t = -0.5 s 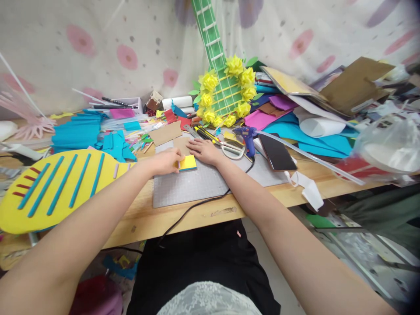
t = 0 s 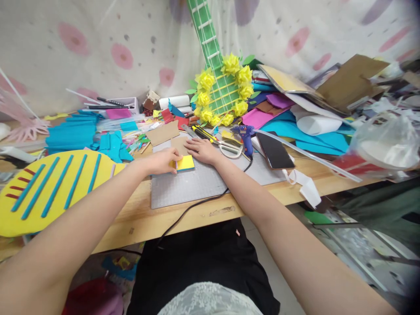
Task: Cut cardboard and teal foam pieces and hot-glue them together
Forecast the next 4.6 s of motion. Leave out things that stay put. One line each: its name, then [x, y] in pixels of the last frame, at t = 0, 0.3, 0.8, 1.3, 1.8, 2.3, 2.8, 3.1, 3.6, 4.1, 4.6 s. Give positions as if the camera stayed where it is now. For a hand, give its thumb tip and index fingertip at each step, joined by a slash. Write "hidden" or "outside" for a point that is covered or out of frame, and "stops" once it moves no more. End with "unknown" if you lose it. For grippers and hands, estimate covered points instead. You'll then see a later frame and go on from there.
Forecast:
left hand: [175, 173]/[182, 162] [175, 172]/[182, 162] [175, 173]/[181, 164] [176, 172]/[183, 163] [174, 174]/[184, 161] [176, 174]/[185, 160] [172, 165]/[177, 159] [175, 166]/[177, 158] [175, 167]/[178, 159] [173, 165]/[177, 160] [174, 166]/[173, 155]
right hand: [188, 152]/[184, 145] [188, 152]/[184, 146] [188, 152]/[183, 146] [188, 152]/[184, 146] [188, 151]/[183, 146] [184, 160]/[184, 146] [184, 161]/[184, 146] [184, 161]/[184, 146] [184, 161]/[184, 145] [188, 145]/[188, 136] [204, 134]/[195, 135]

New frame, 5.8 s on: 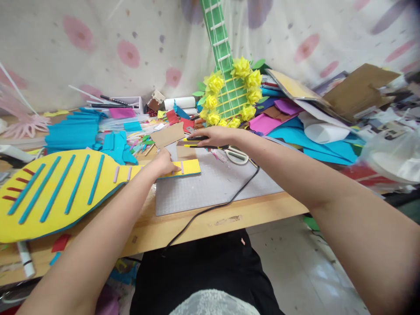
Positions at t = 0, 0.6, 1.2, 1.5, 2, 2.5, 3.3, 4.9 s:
yellow and black utility knife: [195, 142] [193, 154] [191, 155] [194, 155] [206, 154] [210, 154] [192, 155] [199, 155]
right hand: [197, 145]/[187, 138] [196, 157]/[185, 153] [197, 154]/[185, 152] [201, 154]/[190, 152] [210, 154]/[198, 151] [216, 153]/[204, 151] [197, 155]/[187, 151] [206, 153]/[194, 151]

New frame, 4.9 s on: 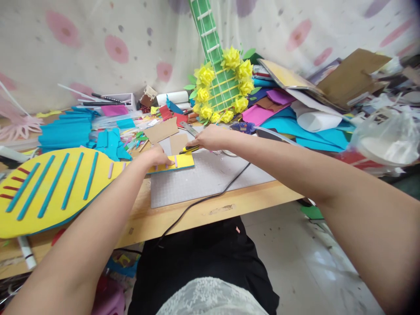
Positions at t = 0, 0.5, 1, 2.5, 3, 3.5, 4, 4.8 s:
yellow foam lute with teal stripes: [70, 182] [70, 182] [70, 182] [62, 167] [62, 171] stops
yellow and black utility knife: [192, 149] [201, 148] [211, 144] [206, 144] [203, 144] [192, 143] [199, 153] [206, 141]
brown cardboard strip: [178, 144] [178, 144] [178, 144] [178, 144] [178, 144] [175, 146] [175, 165] [174, 160]
left hand: [175, 166]/[169, 154] [174, 166]/[166, 158] [175, 167]/[167, 160] [154, 140]/[146, 124] [173, 162]/[176, 154] [172, 161]/[176, 151] [155, 151]/[149, 136] [182, 167]/[176, 155]
right hand: [198, 146]/[187, 145] [209, 144]/[195, 145] [217, 142]/[207, 143] [210, 149]/[206, 138] [203, 149]/[210, 140] [185, 157]/[198, 142] [203, 166]/[199, 152] [202, 144]/[202, 135]

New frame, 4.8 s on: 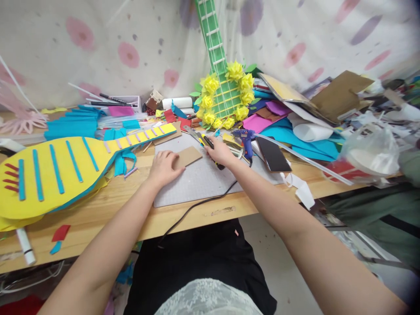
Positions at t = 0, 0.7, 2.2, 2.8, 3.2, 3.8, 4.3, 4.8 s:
yellow and black utility knife: [209, 144] [185, 150] [217, 152] stops
brown cardboard strip: [184, 159] [180, 157] [177, 156] [175, 162] stops
left hand: [185, 168]/[179, 157] [183, 163]/[179, 157] [170, 168]/[172, 143] [168, 171]/[174, 152] [172, 169]/[175, 157] [173, 169]/[174, 159] stops
right hand: [205, 147]/[205, 139] [187, 153]/[183, 145] [205, 145]/[208, 141] [209, 138]/[206, 138] [203, 148]/[200, 148] stops

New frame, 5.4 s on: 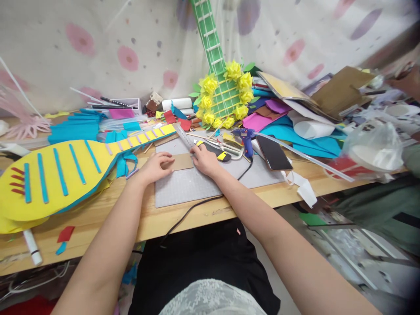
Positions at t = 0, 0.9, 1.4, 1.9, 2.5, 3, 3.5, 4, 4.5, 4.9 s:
metal ruler: [186, 141] [186, 141] [188, 141] [194, 147] [177, 162] [172, 172] stops
right hand: [193, 157]/[191, 152] [192, 157]/[191, 152] [195, 154]/[193, 151] [199, 150]/[193, 146] [179, 166]/[179, 156] [181, 159]/[179, 159] [190, 161]/[188, 156] [189, 164]/[188, 157] stops

